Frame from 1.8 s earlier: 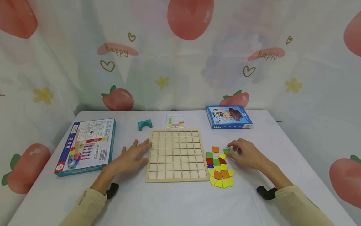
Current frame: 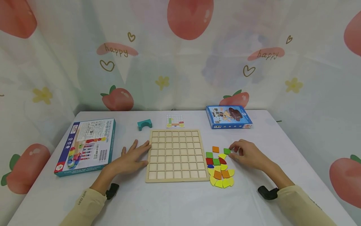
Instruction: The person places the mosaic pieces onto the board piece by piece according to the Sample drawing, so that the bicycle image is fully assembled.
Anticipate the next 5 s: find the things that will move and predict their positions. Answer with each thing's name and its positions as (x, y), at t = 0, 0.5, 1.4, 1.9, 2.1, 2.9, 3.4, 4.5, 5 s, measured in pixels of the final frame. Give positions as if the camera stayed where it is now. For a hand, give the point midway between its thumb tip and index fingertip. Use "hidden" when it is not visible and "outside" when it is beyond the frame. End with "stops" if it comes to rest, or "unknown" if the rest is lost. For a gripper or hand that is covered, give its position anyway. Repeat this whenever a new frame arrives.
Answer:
green square mosaic tile: (227, 151) (226, 150) (215, 149) (205, 148) (201, 148) (185, 148) (178, 146) (168, 144) (165, 143)
right hand: (235, 153) (234, 152) (223, 151) (214, 150) (210, 151) (194, 149) (187, 148) (176, 145) (174, 144)

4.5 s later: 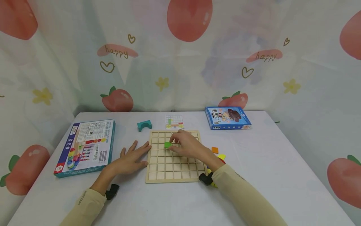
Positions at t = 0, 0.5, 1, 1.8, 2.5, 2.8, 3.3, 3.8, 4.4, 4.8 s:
right hand: (176, 146) (173, 145) (171, 145) (169, 146) (169, 146) (170, 146) (177, 142) (190, 142) (205, 147) (215, 153)

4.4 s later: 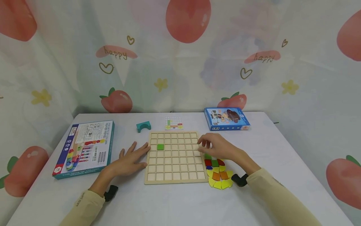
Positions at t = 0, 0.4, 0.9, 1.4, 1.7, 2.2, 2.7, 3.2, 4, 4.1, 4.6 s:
green square mosaic tile: (208, 156) (208, 156) (208, 156) (207, 156) (207, 154) (206, 153) (206, 154) (206, 153) (201, 150) (199, 149) (189, 148)
right hand: (204, 148) (214, 154) (217, 156) (215, 156) (215, 154) (215, 154) (215, 155) (215, 154) (210, 151) (208, 151) (198, 150)

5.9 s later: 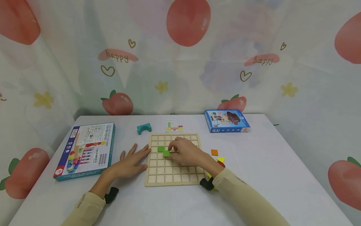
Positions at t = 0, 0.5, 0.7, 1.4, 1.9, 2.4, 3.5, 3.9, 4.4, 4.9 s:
right hand: (175, 154) (170, 154) (170, 155) (170, 156) (178, 154) (196, 150) (223, 157) (224, 158) (225, 158) (228, 156)

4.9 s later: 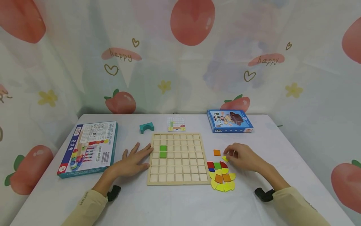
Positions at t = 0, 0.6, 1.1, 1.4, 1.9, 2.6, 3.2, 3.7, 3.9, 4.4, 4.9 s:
yellow mosaic piece: (225, 158) (226, 158) (225, 158) (227, 158) (224, 156) (215, 153) (210, 151) (203, 150) (201, 149) (193, 148) (184, 147)
right hand: (231, 157) (231, 160) (229, 160) (230, 160) (227, 158) (220, 155) (215, 152) (208, 151) (206, 151) (197, 150) (188, 148)

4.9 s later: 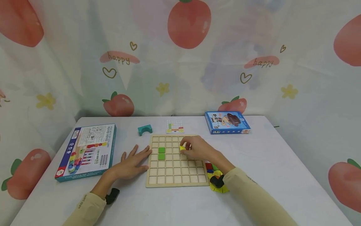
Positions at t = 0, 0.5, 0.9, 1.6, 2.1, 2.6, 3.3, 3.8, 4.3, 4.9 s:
yellow mosaic piece: (183, 148) (175, 149) (172, 149) (169, 150) stops
right hand: (187, 149) (180, 151) (176, 151) (174, 150) (173, 151) (172, 151) (178, 148) (189, 146) (203, 153) (218, 162)

